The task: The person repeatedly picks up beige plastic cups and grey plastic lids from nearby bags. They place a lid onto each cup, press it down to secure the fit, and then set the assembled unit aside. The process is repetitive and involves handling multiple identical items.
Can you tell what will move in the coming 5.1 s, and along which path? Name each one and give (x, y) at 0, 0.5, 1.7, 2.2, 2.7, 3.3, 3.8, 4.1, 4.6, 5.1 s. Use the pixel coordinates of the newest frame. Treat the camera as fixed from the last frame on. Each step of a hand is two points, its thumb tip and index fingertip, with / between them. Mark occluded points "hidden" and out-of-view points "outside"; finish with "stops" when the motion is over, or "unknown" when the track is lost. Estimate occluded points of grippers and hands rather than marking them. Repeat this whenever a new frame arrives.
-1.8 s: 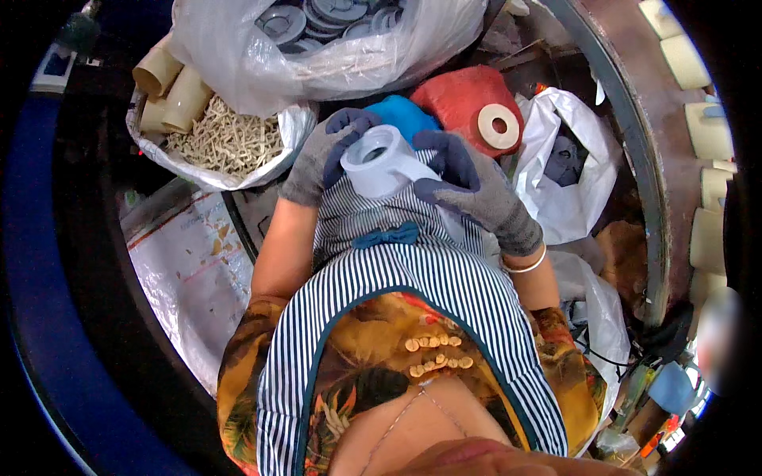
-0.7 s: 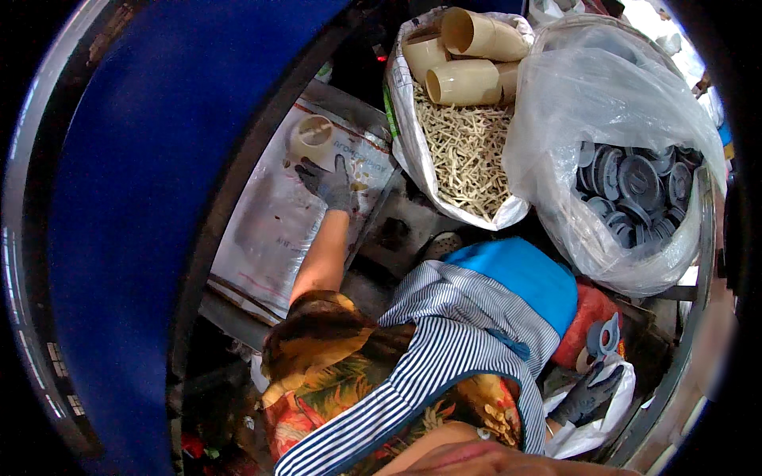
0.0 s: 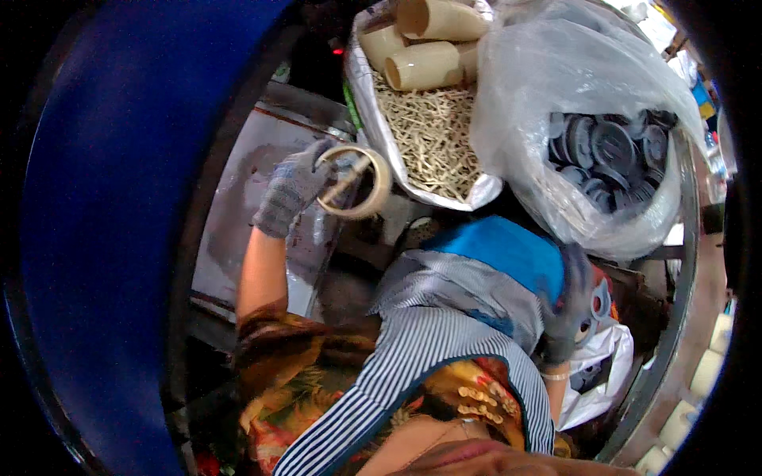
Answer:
grey jug top with handle: (599, 302) (599, 302) (607, 297) (583, 262) (553, 246) (555, 249) (547, 258) (552, 266) (648, 288) (614, 303)
beige plastic jug body: (354, 182) (506, 264) (497, 281) (502, 292) (500, 291) (502, 295) (499, 298) (500, 301) (605, 309) (590, 306)
cream ring-shaped disc: (583, 327) (583, 327) (583, 327) (583, 327) (583, 327) (583, 327) (581, 322) (580, 320) (613, 345) (636, 296)
left hand: (329, 163)/(327, 149) (509, 276)/(524, 250) (512, 246)/(519, 239) (525, 237)/(531, 246) (520, 213)/(540, 242) (542, 250)/(540, 242) (528, 255)/(525, 243) (529, 255)/(523, 247) (615, 303)/(637, 253) (595, 309)/(628, 271)
right hand: (544, 280)/(569, 250) (485, 288)/(538, 235) (599, 305)/(615, 298) (595, 284)/(588, 277) (569, 258)/(561, 254) (565, 262)/(559, 254) (584, 297)/(596, 285) (564, 320)/(587, 316) (617, 344)/(626, 340) (639, 338)/(652, 339)

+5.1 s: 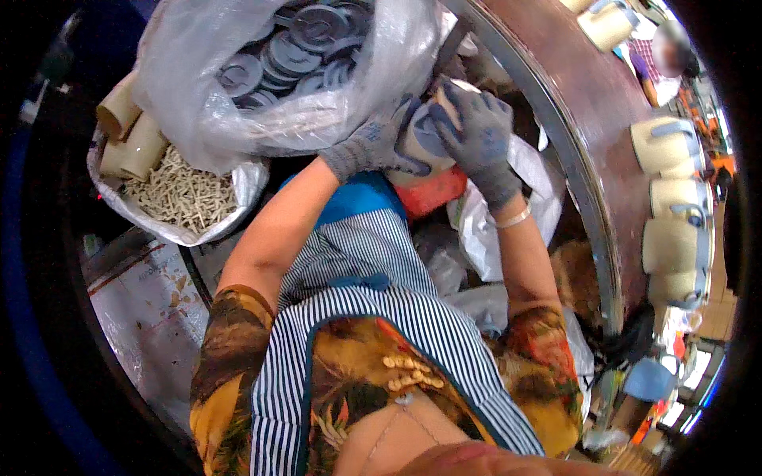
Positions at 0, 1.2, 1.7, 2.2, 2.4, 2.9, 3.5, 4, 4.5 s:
grey jug top with handle: (429, 133) (225, 219) (230, 226) (183, 258) (165, 277) (201, 261) (194, 277) (537, 80) hidden
beige plastic jug body: (411, 161) (298, 187) (301, 188) (244, 194) (217, 190) (284, 209) (299, 214) (483, 167) (566, 142)
round grey plastic lid: hidden hidden (364, 4) (381, 22) (325, 8) (345, 179) (381, 188) hidden hidden
cream ring-shaped disc: (456, 101) (441, 173) stops
left hand: (425, 155)/(423, 91) (234, 219)/(224, 195) (232, 217)/(223, 197) (191, 249)/(172, 236) (173, 267)/(161, 244) (176, 223)/(202, 210) (173, 258)/(185, 233) (366, 183)/(347, 11) (349, 219)/(358, 176)
right hand: (510, 129)/(527, 116) (388, 8)/outside (359, 23)/(359, 3) (377, 14)/(376, 4) (330, 18)/outside (344, 199)/(326, 145) (359, 200)/(355, 148) (571, 175)/(590, 160) (647, 200)/(654, 193)

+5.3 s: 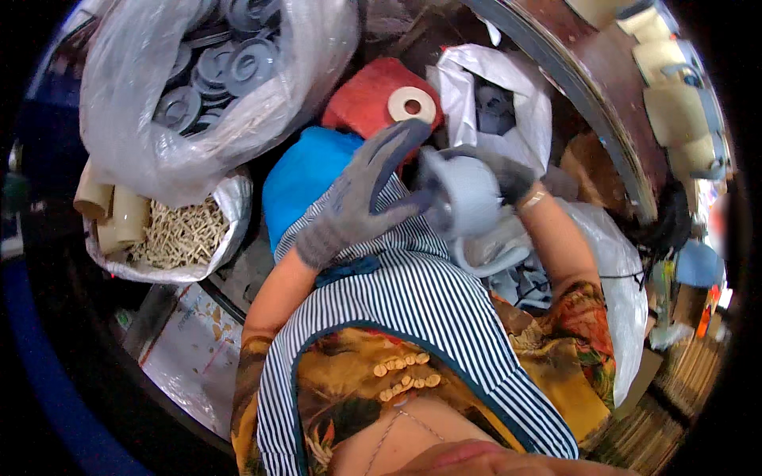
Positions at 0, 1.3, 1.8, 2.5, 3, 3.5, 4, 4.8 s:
grey jug top with handle: (462, 196) (398, 79) (396, 81) (405, 80) (403, 80) (401, 80) (400, 81) (357, 91)
beige plastic jug body: hidden hidden hidden hidden hidden hidden (170, 371) (174, 335)
left hand: (417, 194)/(417, 138) (275, 159)/(291, 149) (215, 202)/(232, 173) (234, 179)/(251, 153) (176, 191)/(160, 152) (178, 241)/(162, 196) (166, 312)/(151, 325) (208, 336)/(155, 353)
right hand: (459, 186)/(436, 157) (416, 93)/(413, 98) (417, 94)/(415, 99) (432, 90)/(426, 92) (455, 92)/(446, 91) (451, 88)/(445, 86) (422, 93)/(427, 80) (262, 189)/(229, 142)

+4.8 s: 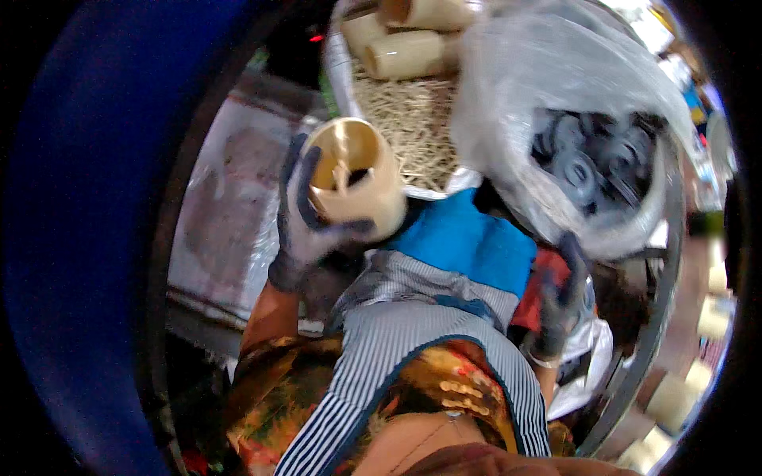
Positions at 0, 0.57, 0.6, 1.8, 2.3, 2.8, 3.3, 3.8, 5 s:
cream ring-shaped disc: (561, 315) (561, 315) (561, 315) (561, 315) (561, 315) (561, 315) (561, 315) (561, 315) (600, 351)
grey jug top with handle: (583, 296) (591, 288) (591, 288) (593, 288) (562, 239) (529, 218) (526, 221) (527, 224) (620, 288)
beige plastic jug body: (354, 178) (487, 266) (488, 270) (506, 285) (488, 278) (484, 269) (481, 271) (481, 272) (585, 299)
left hand: (366, 224)/(318, 151) (468, 290)/(491, 273) (467, 295)/(488, 278) (522, 250)/(530, 238) (512, 222)/(517, 225) (506, 214)/(514, 217) (503, 223)/(509, 215) (502, 236)/(525, 219) (591, 305)/(623, 261)
right hand: (543, 280)/(574, 243) (493, 315)/(505, 219) (492, 321)/(505, 223) (566, 297)/(581, 289) (590, 268)/(581, 261) (557, 235)/(549, 240) (555, 235)/(545, 237) (546, 238)/(540, 236) (604, 349)/(618, 347)

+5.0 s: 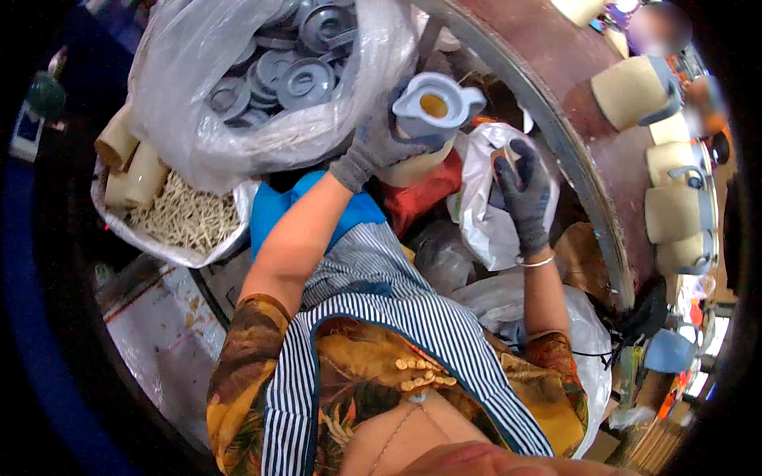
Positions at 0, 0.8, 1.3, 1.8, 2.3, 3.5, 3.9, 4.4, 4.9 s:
cream ring-shaped disc: (505, 164) (501, 169) (434, 159) stops
grey jug top with handle: (433, 105) (454, 101) (217, 249) (192, 288) (191, 308) (191, 284) (316, 205) hidden hidden
beige plastic jug body: (417, 155) (421, 160) (262, 186) (220, 221) (212, 240) (272, 223) (348, 219) hidden hidden
round grey plastic lid: (306, 84) (306, 84) (306, 84) (283, 113) (296, 110) (348, 179) hidden hidden hidden
left hand: (430, 151)/(408, 85) (469, 97)/(449, 78) (272, 267)/(271, 250) (218, 281)/(198, 267) (188, 305)/(172, 295) (181, 271)/(182, 248) (299, 245)/(255, 151) (338, 194)/(343, 161) (391, 190)/(401, 173)
right hand: (502, 160)/(515, 141) (507, 159)/(510, 150) (371, 102)/(370, 75) (304, 112)/(288, 84) (299, 119)/(290, 100) (335, 201)/(326, 165) (387, 226)/(402, 160) (637, 111)/(652, 102) (480, 327)/(487, 326)

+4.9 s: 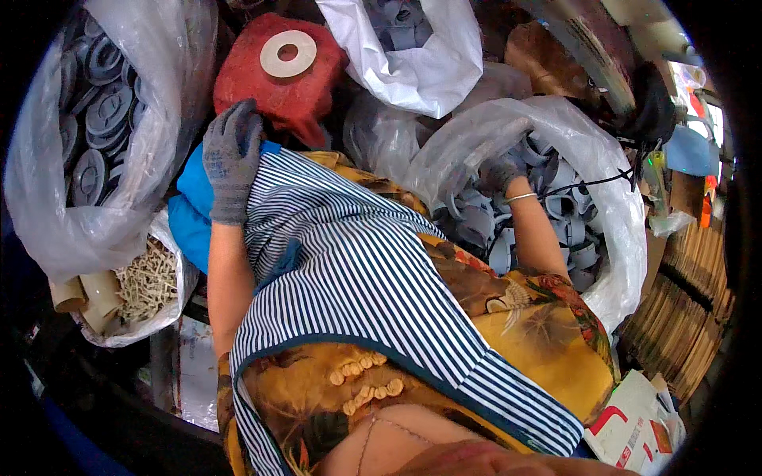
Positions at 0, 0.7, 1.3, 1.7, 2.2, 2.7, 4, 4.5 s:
grey jug top with handle: hidden hidden (316, 82) (176, 162) (182, 158) (264, 36) (298, 18) (291, 24)
left hand: (254, 123)/(251, 99) (256, 125)/(249, 105) (237, 144)/(209, 113) (173, 201)/(161, 158) (152, 184)/(199, 125) (166, 234)/(137, 233) (189, 218)/(163, 216) (169, 270)/(148, 279)
right hand: (466, 183)/(474, 176) (461, 220)/(449, 194) (376, 89)/(378, 89) (239, 94)/(227, 122) (202, 104)/(195, 152) (302, 52)/(303, 41) (320, 19)/(328, 3) (312, 22)/(325, 7)

